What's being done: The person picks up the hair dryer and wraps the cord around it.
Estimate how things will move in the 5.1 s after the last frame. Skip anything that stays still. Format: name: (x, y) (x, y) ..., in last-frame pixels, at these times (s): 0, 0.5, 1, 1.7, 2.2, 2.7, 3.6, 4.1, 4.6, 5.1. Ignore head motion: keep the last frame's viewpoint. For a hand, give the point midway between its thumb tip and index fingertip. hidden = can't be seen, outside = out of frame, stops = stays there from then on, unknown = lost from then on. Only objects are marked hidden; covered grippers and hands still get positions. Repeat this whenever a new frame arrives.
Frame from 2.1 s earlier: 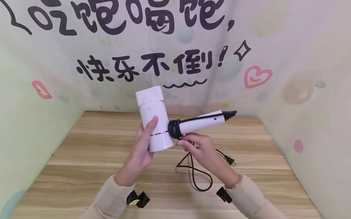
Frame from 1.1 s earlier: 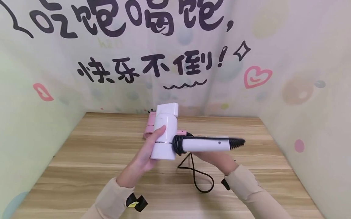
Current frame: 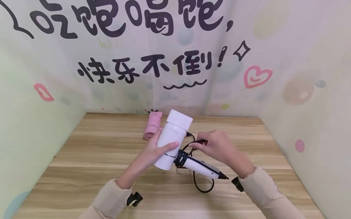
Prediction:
white hair dryer with black cord: (174, 147) (168, 141) (164, 135) (162, 133) (166, 136) (170, 144) (169, 156) (167, 154) (150, 144) (137, 142)
left hand: (174, 139) (168, 133) (160, 126) (157, 126) (160, 126) (166, 135) (167, 144) (164, 146) (147, 139) (134, 138)
right hand: (195, 147) (187, 151) (178, 159) (172, 159) (172, 155) unknown

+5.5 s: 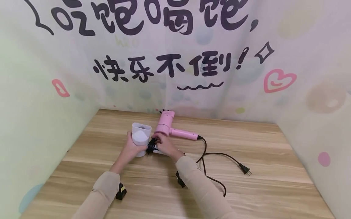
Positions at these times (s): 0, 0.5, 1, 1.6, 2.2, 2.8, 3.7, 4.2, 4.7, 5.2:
pink hair dryer with black cord: (167, 127) (167, 127) (167, 127) (167, 127) (167, 127) (167, 127) (175, 127) (186, 120) (193, 122) (182, 141)
left hand: (140, 139) (140, 140) (140, 140) (133, 134) (159, 122) (179, 124) (167, 126) (175, 119) (177, 121) (164, 128)
right hand: (154, 140) (155, 140) (162, 140) (193, 130) (206, 134) (207, 139) (209, 140) (223, 130) (239, 130) (231, 139)

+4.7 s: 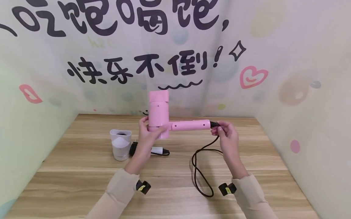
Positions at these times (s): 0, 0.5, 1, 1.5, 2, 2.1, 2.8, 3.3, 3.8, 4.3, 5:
pink hair dryer with black cord: (164, 120) (149, 137) (151, 144) (156, 144) (161, 143) (161, 143) (161, 141) (160, 141) (153, 139) (156, 142) (163, 152)
left hand: (157, 121) (143, 128) (145, 136) (151, 137) (158, 138) (159, 138) (158, 135) (155, 135) (147, 133) (149, 136) unknown
right hand: (217, 126) (209, 135) (219, 149) (213, 150) (194, 148) (189, 148) (168, 153) (168, 152) (167, 156) (169, 159) (176, 162)

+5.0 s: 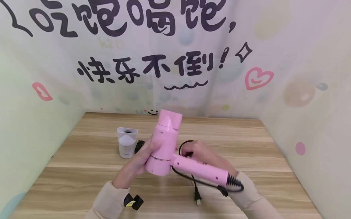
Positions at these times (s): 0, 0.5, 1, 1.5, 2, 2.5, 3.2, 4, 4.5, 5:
pink hair dryer with black cord: (169, 150) (173, 155) (173, 157) (168, 152) (166, 148) (170, 150) (168, 150) (160, 139) (159, 136) (160, 135)
right hand: (182, 160) (183, 154) (189, 155) (195, 147) (185, 153) (183, 153) (186, 152) (194, 167) (180, 173) (177, 170)

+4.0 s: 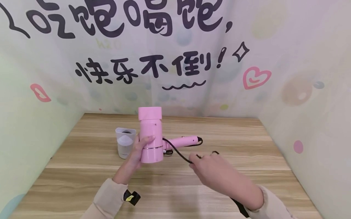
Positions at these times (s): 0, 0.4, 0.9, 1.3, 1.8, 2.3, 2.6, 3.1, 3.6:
pink hair dryer with black cord: (157, 139) (157, 136) (158, 135) (163, 144) (163, 147) (166, 150) (169, 150) (168, 147) (165, 140)
left hand: (154, 135) (153, 130) (152, 126) (160, 134) (162, 140) (166, 145) (168, 145) (166, 142) (161, 134)
right hand: (191, 167) (178, 172) (175, 169) unknown

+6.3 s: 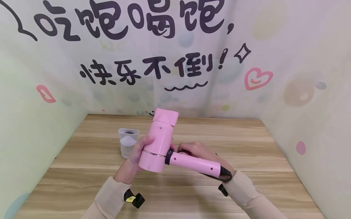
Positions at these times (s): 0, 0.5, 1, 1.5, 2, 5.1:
pink hair dryer with black cord: (163, 147) (167, 151) (171, 156) (170, 153) (167, 147) (168, 152)
left hand: (161, 140) (167, 146) (169, 151) (168, 147) (167, 142) (167, 145)
right hand: (180, 156) (183, 151) (182, 153) (183, 154) (181, 153) (186, 151)

